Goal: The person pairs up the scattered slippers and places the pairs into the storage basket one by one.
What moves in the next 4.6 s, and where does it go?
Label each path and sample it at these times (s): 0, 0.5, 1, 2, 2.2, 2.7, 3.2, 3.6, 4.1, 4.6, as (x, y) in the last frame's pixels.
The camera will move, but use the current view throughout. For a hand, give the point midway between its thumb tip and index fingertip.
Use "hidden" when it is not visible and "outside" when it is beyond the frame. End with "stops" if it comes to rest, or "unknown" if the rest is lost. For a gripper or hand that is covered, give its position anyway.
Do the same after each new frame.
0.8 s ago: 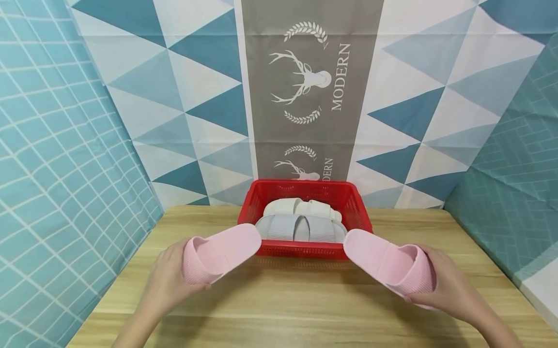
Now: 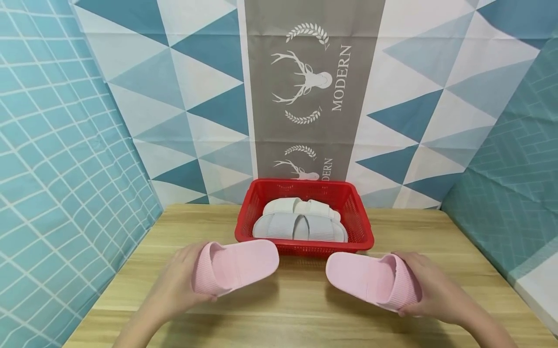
pink slipper: (228, 268) (233, 278) (240, 285) (243, 289) (245, 288) (248, 291) (249, 293) (250, 293) (251, 293) (250, 288)
pink slipper: (378, 281) (371, 289) (364, 293) (355, 296) (353, 295) (352, 296) (351, 296) (349, 296) (346, 295) (340, 287)
left hand: (206, 273) (211, 280) (217, 285) (221, 289) (223, 288) (227, 291) (228, 293) (230, 294) (231, 294) (231, 289)
right hand: (392, 287) (382, 293) (375, 297) (366, 299) (364, 298) (361, 298) (358, 298) (356, 297) (353, 295) (348, 288)

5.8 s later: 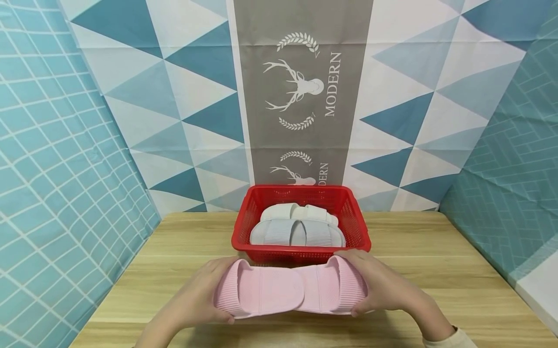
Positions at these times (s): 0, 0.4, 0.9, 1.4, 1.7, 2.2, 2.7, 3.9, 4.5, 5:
pink slipper: (328, 287) (326, 288) (323, 289) (320, 289) (320, 291) (317, 292) (315, 292) (313, 293) (311, 294) (309, 297)
left hand: (230, 291) (232, 292) (231, 292) (233, 293) (232, 293) (234, 295) (233, 295) (238, 297) stops
right hand: (337, 287) (334, 287) (331, 288) (329, 290) (328, 291) (325, 294) (323, 294) (318, 293) (315, 295) (311, 298)

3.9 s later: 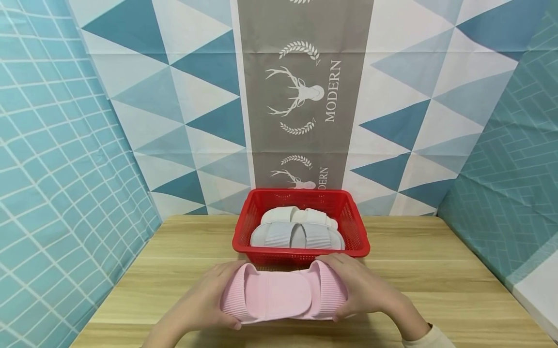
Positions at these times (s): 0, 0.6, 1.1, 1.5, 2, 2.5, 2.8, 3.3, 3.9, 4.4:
pink slipper: (313, 293) (311, 294) (310, 297) (309, 298) (308, 299) (307, 299) (305, 300) (302, 302) (299, 299) (298, 297)
right hand: (318, 293) (315, 296) (311, 298) (308, 300) unknown

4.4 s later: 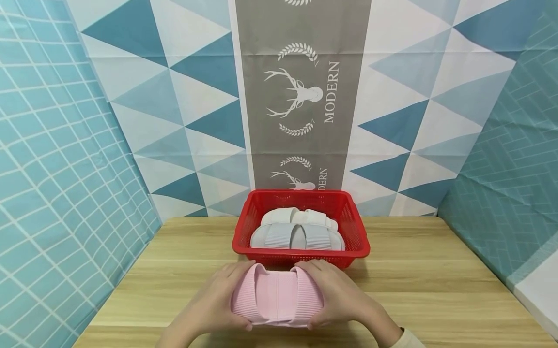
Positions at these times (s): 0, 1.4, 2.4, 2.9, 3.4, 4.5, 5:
pink slipper: (266, 297) (269, 294) (272, 293) (275, 289) (280, 286) (278, 291) (276, 289)
pink slipper: (297, 298) (292, 295) (292, 294) stops
left hand: (249, 297) (252, 294) (258, 293) (264, 288) (270, 285) (269, 292) (269, 292)
right hand: (294, 299) (290, 296) (290, 296) (290, 292) (293, 289) (292, 292) (310, 274)

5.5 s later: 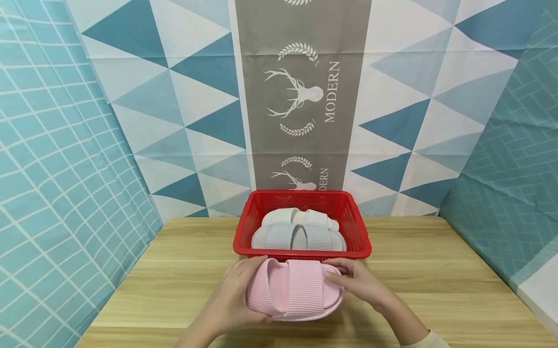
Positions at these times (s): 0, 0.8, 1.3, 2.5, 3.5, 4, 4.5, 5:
pink slipper: (276, 288) (280, 280) (288, 278) (290, 276) (300, 261) (302, 258) (300, 245) (299, 233)
pink slipper: (295, 290) (299, 283) (303, 280) (307, 278) (316, 264) (318, 261) (314, 249) (313, 236)
left hand: (266, 291) (261, 280) (236, 265) (240, 268) (224, 236) (230, 231) stops
right hand: (320, 273) (323, 274) (331, 268) (335, 266) (345, 255) (348, 252) (345, 239) (343, 229)

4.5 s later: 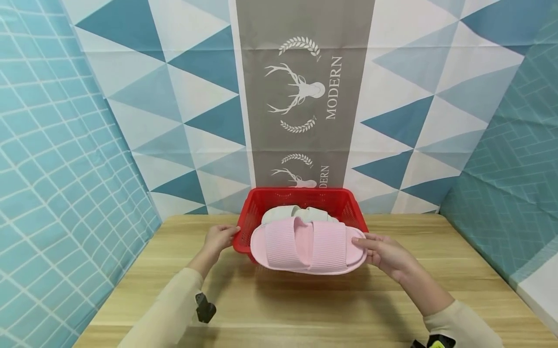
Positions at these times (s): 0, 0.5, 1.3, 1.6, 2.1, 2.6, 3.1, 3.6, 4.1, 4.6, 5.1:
pink slipper: (301, 245) (301, 232) (300, 219) (300, 217) (300, 211) (301, 207) (299, 203) (294, 200) (287, 194) (288, 195) (293, 199)
pink slipper: (316, 248) (315, 236) (314, 223) (313, 220) (313, 213) (312, 209) (310, 203) (305, 200) (298, 194) (299, 196) (303, 200)
right hand: (347, 238) (344, 228) (342, 216) (341, 215) (340, 208) (337, 202) (333, 195) (327, 191) (320, 188) (319, 190) (324, 193)

